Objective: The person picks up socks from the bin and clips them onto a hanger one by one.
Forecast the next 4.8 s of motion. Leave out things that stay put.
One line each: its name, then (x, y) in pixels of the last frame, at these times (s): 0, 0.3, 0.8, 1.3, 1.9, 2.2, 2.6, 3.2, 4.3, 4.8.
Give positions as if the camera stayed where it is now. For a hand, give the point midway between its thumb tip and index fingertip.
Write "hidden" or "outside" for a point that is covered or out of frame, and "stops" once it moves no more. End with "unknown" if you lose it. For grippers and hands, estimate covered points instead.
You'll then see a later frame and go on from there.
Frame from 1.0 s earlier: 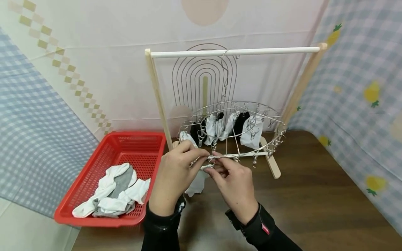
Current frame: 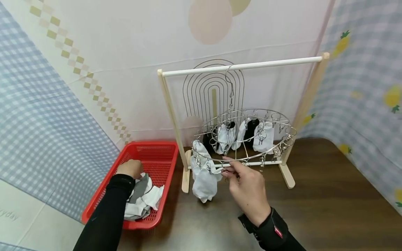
round metal clip hanger: hidden (244, 135) (244, 136) (242, 137) (241, 136) (241, 136) (240, 135) (241, 136) (236, 135) (234, 136)
white sock: hidden (130, 185) (150, 174) (188, 197) (213, 196) (218, 194) (222, 191) (224, 195) (209, 186) (209, 187)

